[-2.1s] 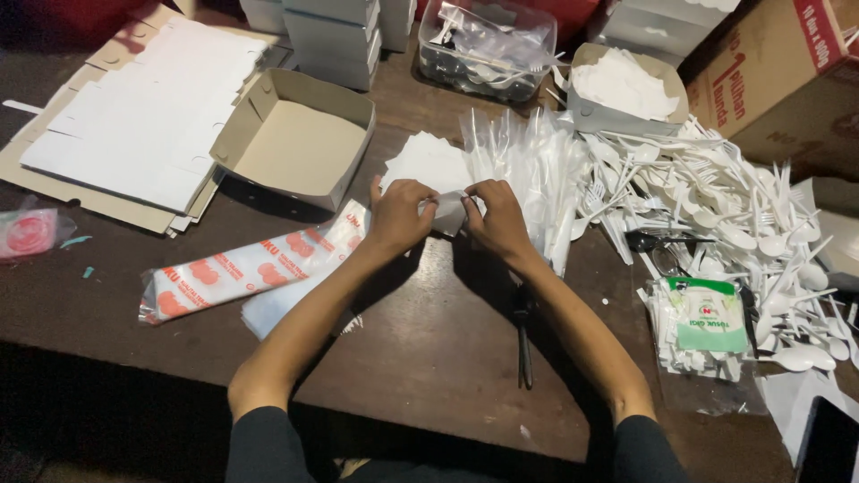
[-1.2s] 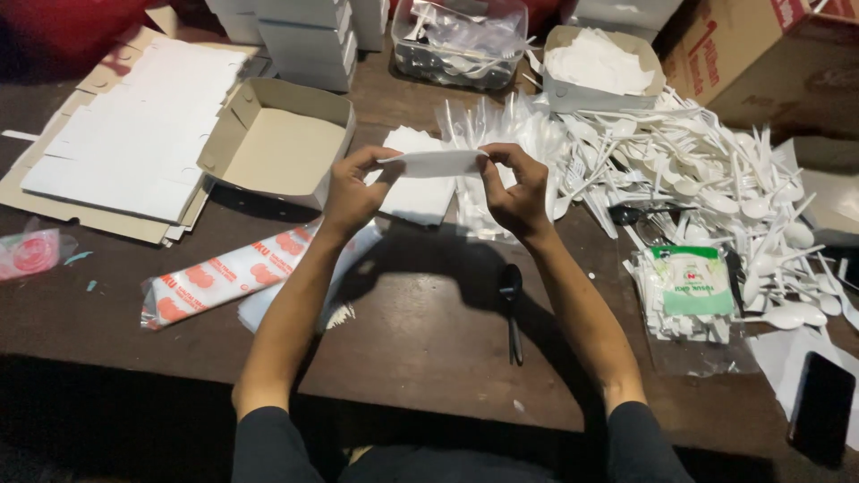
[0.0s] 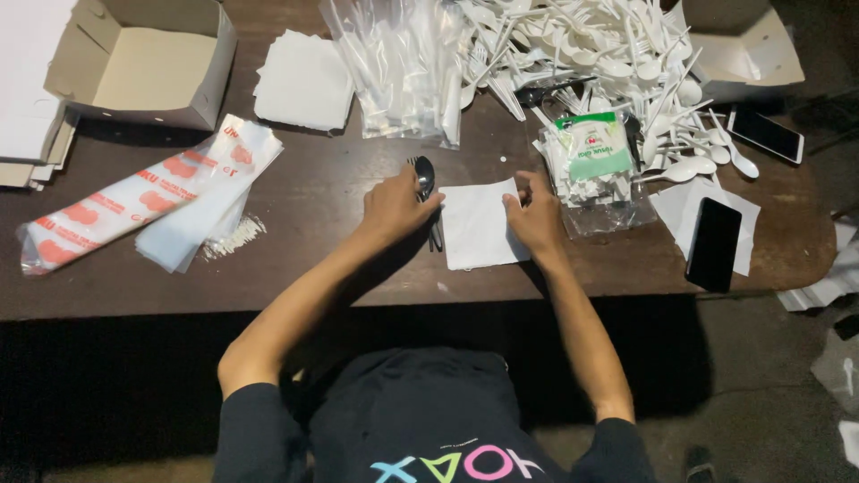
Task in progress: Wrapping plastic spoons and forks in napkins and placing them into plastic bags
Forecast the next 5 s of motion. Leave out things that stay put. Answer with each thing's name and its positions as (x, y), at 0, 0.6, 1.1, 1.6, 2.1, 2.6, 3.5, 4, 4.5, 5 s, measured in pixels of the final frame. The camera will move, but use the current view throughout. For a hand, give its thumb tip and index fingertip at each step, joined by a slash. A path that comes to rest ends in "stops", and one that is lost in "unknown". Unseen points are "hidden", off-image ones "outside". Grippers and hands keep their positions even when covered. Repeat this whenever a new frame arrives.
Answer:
white paper napkin: (481, 224) (479, 226) (487, 245) (487, 245) (487, 245) (474, 232) (471, 240) (477, 240) (472, 238) (460, 237)
black plastic spoon and fork: (428, 199) (428, 191) (483, 213) (479, 215) (475, 216) (474, 230) (499, 208) (498, 205) (497, 203) hidden
left hand: (442, 195)/(413, 190) (426, 200)/(417, 194) (484, 225)/(482, 210) (480, 224)/(475, 213) (480, 227)/(469, 210) (441, 214)/(427, 199) (462, 227)/(465, 215) (468, 240)/(469, 227) (462, 230)/(448, 221) (450, 227)/(443, 218)
right hand: (506, 198)/(517, 175) (512, 195)/(512, 183) (516, 201)/(516, 178) (517, 200)/(516, 185) (487, 209)/(484, 204) (489, 212)/(487, 195) (488, 209)/(491, 189) (483, 206)/(482, 188) (476, 217)/(472, 207) (464, 223)/(464, 212)

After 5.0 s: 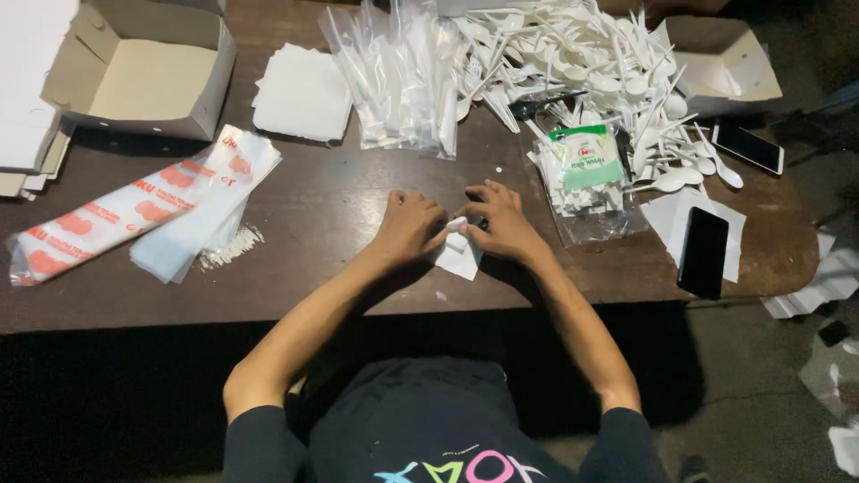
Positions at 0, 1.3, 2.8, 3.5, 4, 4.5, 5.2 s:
white paper napkin: (458, 244) (427, 204) (434, 203) (435, 208) (446, 194) (454, 209) (449, 204)
black plastic spoon and fork: hidden (476, 194) hidden hidden (473, 174) (474, 196) hidden
left hand: (447, 235)/(440, 226) (405, 198)/(407, 182) (431, 209)/(431, 207) (433, 207)/(429, 210) (439, 203)/(430, 211) (448, 219)/(439, 218) (423, 211)/(414, 214)
right hand: (461, 231)/(461, 220) (463, 199)/(453, 187) (459, 209)/(451, 175) (454, 210)/(451, 196) (468, 195)/(462, 188) (468, 204)/(466, 167) (476, 200)/(471, 191)

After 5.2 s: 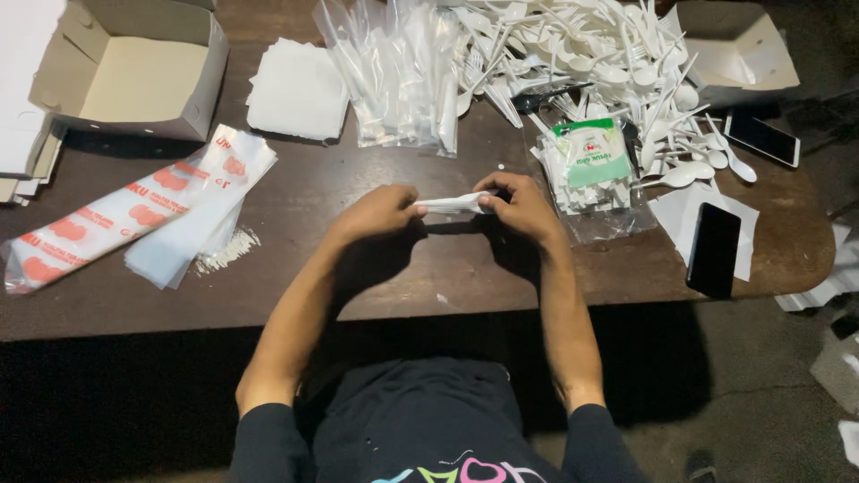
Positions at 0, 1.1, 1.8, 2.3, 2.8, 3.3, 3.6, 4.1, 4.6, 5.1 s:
white paper napkin: (450, 205) (453, 203) (451, 205) (448, 205) (453, 204) (469, 205) (437, 206) (472, 208) stops
black plastic spoon and fork: hidden hidden hidden hidden (491, 201) (505, 205) (511, 207) stops
left hand: (423, 211)/(414, 214) (446, 201)/(443, 210) (441, 210)/(436, 210) (430, 212)/(428, 209) (415, 216)/(420, 216) (431, 201)/(431, 189) (513, 224)/(510, 215) (587, 274)/(612, 231) (602, 260)/(617, 222) (598, 263)/(612, 222)
right hand: (478, 199)/(473, 190) (459, 209)/(456, 201) (463, 212)/(463, 197) (462, 211)/(464, 201) (479, 206)/(480, 199) (524, 187)/(525, 178) (620, 233)/(618, 238) (628, 228)/(631, 224) (616, 213)/(623, 199) (620, 228)/(625, 216)

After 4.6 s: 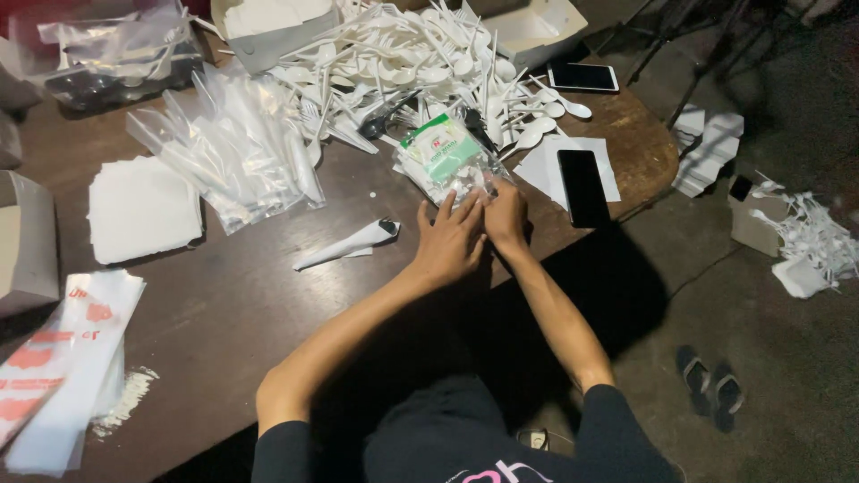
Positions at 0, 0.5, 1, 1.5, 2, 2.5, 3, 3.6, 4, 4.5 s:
paper-wrapped toothpick: hidden (486, 195) (511, 203) (403, 204) (313, 270) (329, 265) stops
clear plastic sleeve bag: hidden hidden hidden hidden hidden (78, 382) (61, 402) (122, 318) (284, 250) (314, 240)
left hand: (483, 241)/(480, 202) (482, 244)/(478, 203) (481, 250)/(476, 210) (374, 238)/(374, 222) (244, 303)/(240, 290) (84, 421)/(56, 411) (73, 435)/(51, 440) (19, 323)/outside (252, 201)/(261, 198) (308, 223)/(300, 216)
right hand: (482, 193)/(482, 178) (492, 203)/(492, 191) (521, 203)/(521, 200) (419, 200)/(417, 195) (327, 270)/(328, 263) (186, 340)/(186, 334) (118, 384)/(109, 381) (180, 289)/(190, 292) (305, 235)/(311, 240) (318, 182)/(319, 195)

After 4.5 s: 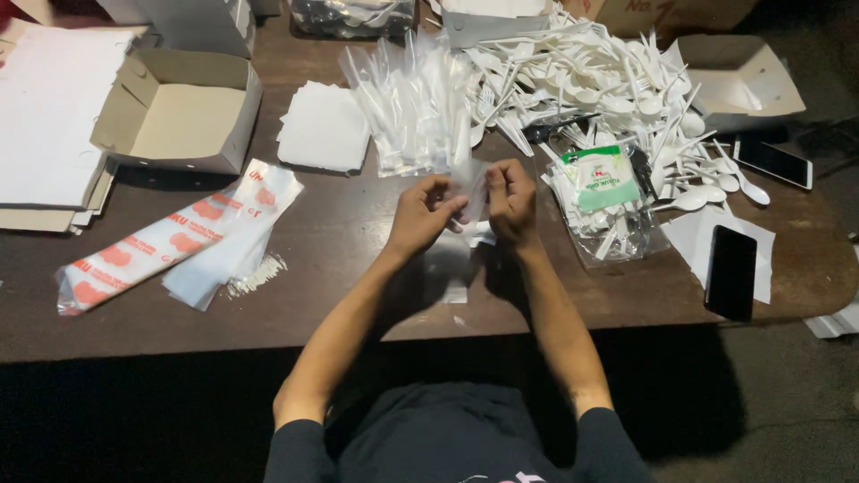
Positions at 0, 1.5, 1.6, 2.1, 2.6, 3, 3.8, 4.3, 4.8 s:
white paper napkin: (478, 231) (478, 231) (478, 231) (478, 231) (478, 231) (478, 231) (470, 229) (486, 194) (495, 194)
clear plastic sleeve bag: (464, 215) (462, 210) (463, 208) (467, 196) (456, 182) (435, 195) (381, 205) (383, 203) (368, 202)
left hand: (466, 197)/(460, 188) (455, 225)/(451, 221) (449, 219)/(451, 221) (423, 219)/(428, 210) (389, 176)/(383, 179) (396, 173)/(385, 157) (436, 197)/(436, 188) (430, 194)/(433, 186) (411, 186)/(414, 179)
right hand: (495, 166)/(488, 177) (521, 172)/(514, 178) (524, 171)/(516, 176) (525, 165)/(529, 168) (543, 164)/(531, 176) (509, 173)/(502, 182) (491, 234)/(493, 218) (501, 213)/(505, 194) (513, 209)/(511, 190)

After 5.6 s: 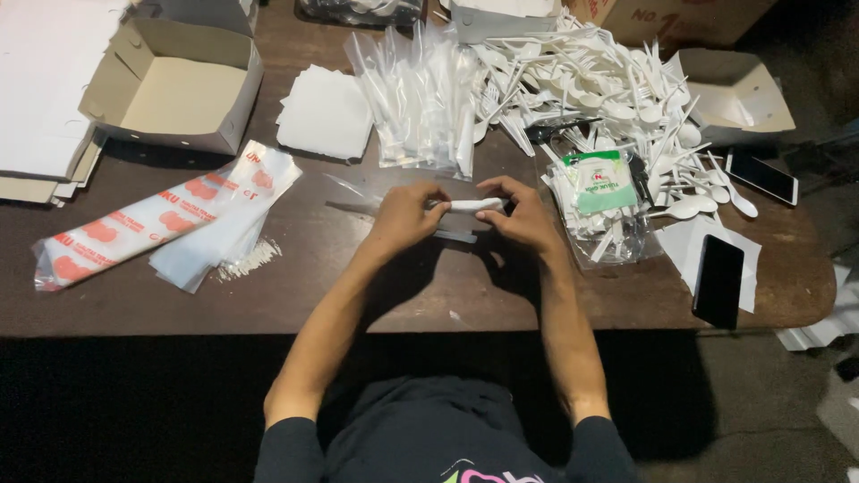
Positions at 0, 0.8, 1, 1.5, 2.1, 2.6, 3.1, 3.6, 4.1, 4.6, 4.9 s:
white paper napkin: (460, 205) (447, 204) (450, 202) (442, 203) (440, 210) (436, 219) (428, 232) (426, 212) (424, 209) (428, 212) (435, 221)
black plastic spoon and fork: hidden (481, 195) (478, 195) (469, 194) (472, 195) (473, 195) (455, 195) (451, 173) (450, 174) (456, 193) (467, 204)
paper-wrapped toothpick: (454, 236) (454, 236) (454, 236) (454, 236) (454, 236) (454, 236) (454, 236) (454, 236) (477, 192) (532, 148) (505, 164)
clear plastic sleeve bag: (389, 203) (419, 212) (419, 211) (423, 210) (425, 210) (442, 210) (442, 207) (444, 184) (444, 184) (448, 197) (459, 204)
left hand: (447, 206)/(448, 201) (448, 190)/(450, 184) (450, 189)/(451, 182) (450, 185)/(453, 179) (454, 190)/(453, 184) (445, 195)/(439, 158) (450, 200)/(447, 165) (445, 205)/(433, 151) (442, 202)/(430, 153) (441, 218)/(439, 164) (452, 227)/(455, 166)
right hand: (479, 217)/(477, 184) (476, 197)/(485, 172) (474, 195)/(478, 193) (479, 199)/(488, 186) (455, 220)/(458, 207) (484, 182)/(491, 183) (470, 157)/(473, 154) (472, 208)/(482, 195) (481, 202)/(486, 199) (563, 148)/(557, 143) (518, 155)/(523, 140)

